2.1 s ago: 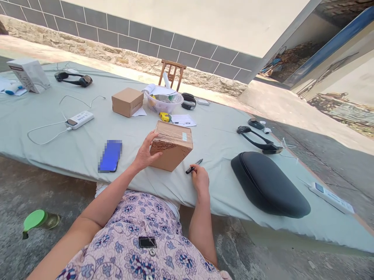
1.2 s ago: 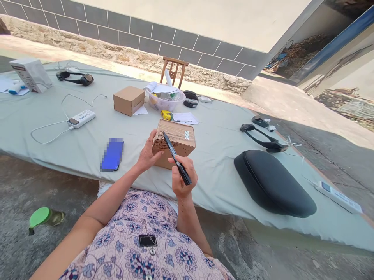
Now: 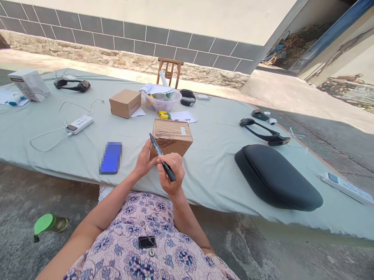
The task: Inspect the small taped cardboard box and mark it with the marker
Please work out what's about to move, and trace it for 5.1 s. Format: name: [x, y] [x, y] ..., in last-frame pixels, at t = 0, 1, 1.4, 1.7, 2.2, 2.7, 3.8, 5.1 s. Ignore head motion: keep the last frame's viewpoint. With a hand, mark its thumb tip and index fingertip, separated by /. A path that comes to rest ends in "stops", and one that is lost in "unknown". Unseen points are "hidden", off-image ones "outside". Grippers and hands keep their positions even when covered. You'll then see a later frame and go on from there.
black marker pen: [162, 157] [194, 158] [194, 159] stops
smartphone with blue screen: [111, 158] [111, 158] [111, 158] [117, 158] [120, 159] [147, 151] [150, 151] [117, 155]
right hand: [162, 165]/[160, 159] [185, 165]/[188, 162] [186, 165]/[189, 160] [192, 164]/[196, 159] [199, 166]/[203, 161] [176, 168]/[173, 163] [153, 182]/[154, 168] [188, 171]/[189, 166]

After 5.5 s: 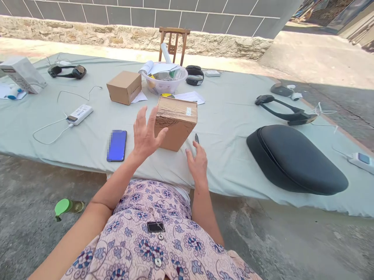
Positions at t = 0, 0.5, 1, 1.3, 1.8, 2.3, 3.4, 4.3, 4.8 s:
taped cardboard box with marker scribbles: [176, 123] [167, 123] [171, 133] [171, 133] [171, 134] [167, 131] [171, 130] [169, 124] [179, 141]
left hand: [170, 131]/[160, 110] [183, 129]/[182, 116] [152, 128]/[146, 122] [163, 133]/[146, 117] [164, 135]/[153, 123] [156, 133]/[155, 123] [158, 135]/[164, 131] [159, 141]/[152, 125] [166, 159]/[172, 141]
right hand: [187, 150]/[191, 142] [171, 154]/[178, 141] [183, 150]/[183, 140] [175, 144]/[179, 139] [191, 140]/[189, 140] [175, 151]/[172, 148] [182, 149]/[179, 144] [168, 152]/[170, 155] [181, 154]/[218, 137]

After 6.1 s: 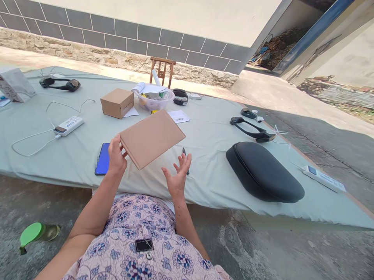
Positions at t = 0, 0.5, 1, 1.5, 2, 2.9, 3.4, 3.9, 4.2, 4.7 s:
taped cardboard box with marker scribbles: [152, 139] [160, 151] [158, 152] [151, 152] [161, 154] [166, 153] [165, 146] [163, 143] [162, 144] [157, 139]
left hand: [119, 134]/[122, 140] [152, 149]/[143, 148] [152, 148]/[145, 137] [133, 137]/[130, 133] [157, 160]/[139, 129] [164, 171]/[159, 144] [158, 159]/[148, 130] [150, 158]/[143, 139] [149, 161]/[142, 141] [156, 161]/[155, 158]
right hand: [162, 167]/[187, 153] [170, 164]/[175, 155] [170, 165]/[175, 154] [153, 174]/[167, 153] [177, 170]/[183, 154] [181, 167]/[188, 154] [182, 157]/[178, 148] [170, 164]/[169, 156] [167, 166]/[168, 157] [174, 160]/[178, 151]

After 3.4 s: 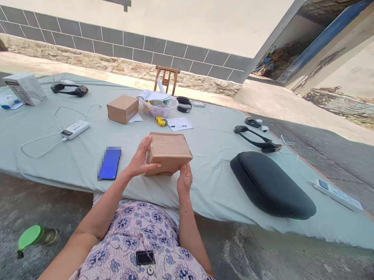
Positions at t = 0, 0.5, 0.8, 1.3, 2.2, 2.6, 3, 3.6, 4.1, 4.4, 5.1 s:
taped cardboard box with marker scribbles: [168, 153] [166, 149] [165, 150] [161, 146] [156, 151] [161, 148] [160, 147] [160, 146] [161, 145] [160, 145] [156, 144]
black marker pen: [189, 168] [189, 168] [189, 168] [189, 168] [189, 168] [188, 167] [188, 166] [191, 167] [188, 166] [188, 166] [202, 166]
left hand: [161, 166]/[152, 137] [153, 164]/[146, 144] [152, 168]/[146, 147] [158, 168]/[157, 165] [155, 152]/[144, 141] [155, 146]/[150, 137] [153, 147]/[151, 138] [154, 145]/[151, 137] [177, 153]/[174, 133] [175, 149]/[173, 136] [162, 149]/[169, 133]
right hand: [185, 165]/[181, 156] [172, 171]/[172, 163] [170, 173]/[171, 163] [177, 168]/[181, 159] [162, 154]/[168, 154] [180, 153]/[175, 148] [185, 166]/[185, 162] [192, 164]/[187, 161] [187, 165]/[184, 163] [186, 166]/[184, 163] [196, 162]/[197, 160]

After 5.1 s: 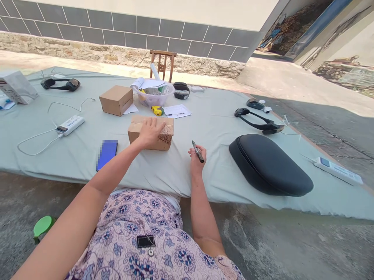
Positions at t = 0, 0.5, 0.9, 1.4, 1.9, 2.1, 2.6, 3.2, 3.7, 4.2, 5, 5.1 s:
taped cardboard box with marker scribbles: [151, 133] [145, 124] [144, 124] [142, 124] [152, 128] stops
black marker pen: [198, 152] [195, 152] [157, 141] [167, 139] [187, 146] [187, 153] stops
smartphone with blue screen: [106, 155] [106, 155] [106, 155] [106, 155] [106, 155] [106, 155] [106, 155] [111, 155] [116, 157] [133, 145] [133, 145] [126, 145]
left hand: [158, 138]/[164, 121] [147, 129]/[140, 109] [145, 134]/[140, 109] [144, 135]/[137, 110] [148, 136]/[136, 115] [149, 140]/[142, 120] [125, 144]/[120, 132] [102, 156]/[106, 157] [108, 157]/[108, 157] [122, 151]/[122, 151] [122, 151]/[121, 151] [115, 149]/[113, 150]
right hand: [192, 149]/[194, 146] [189, 147]/[191, 144] [153, 140]/[152, 134] [163, 137]/[162, 131] [187, 148]/[186, 139] [190, 156]/[186, 147] [194, 157]/[193, 147] [200, 156]/[202, 149] [181, 162]/[181, 157] [145, 174]/[147, 163] [148, 171]/[148, 166] [153, 169]/[153, 166]

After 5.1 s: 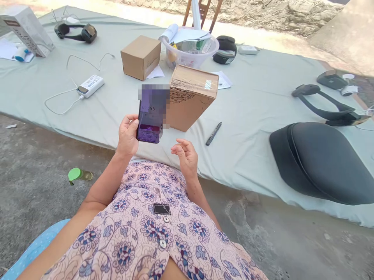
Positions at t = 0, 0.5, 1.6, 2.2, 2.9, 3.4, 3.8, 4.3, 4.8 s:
taped cardboard box with marker scribbles: [191, 97] [191, 97] [189, 102] [183, 103] [184, 103] [182, 101] [183, 103] stops
smartphone with blue screen: [153, 114] [117, 121] stops
left hand: [139, 118]/[136, 119] [110, 122]/[107, 121] [162, 102]/[164, 99] [154, 117]/[158, 114] [176, 97]/[167, 82] [176, 98]/[173, 92] stops
right hand: [178, 146]/[177, 141] [206, 141]/[206, 139] [195, 121]/[205, 109] [185, 106]/[196, 105] [188, 102]/[196, 104] [190, 103]/[196, 105] [197, 105]/[196, 105] [185, 100]/[195, 104] [203, 106]/[196, 104]

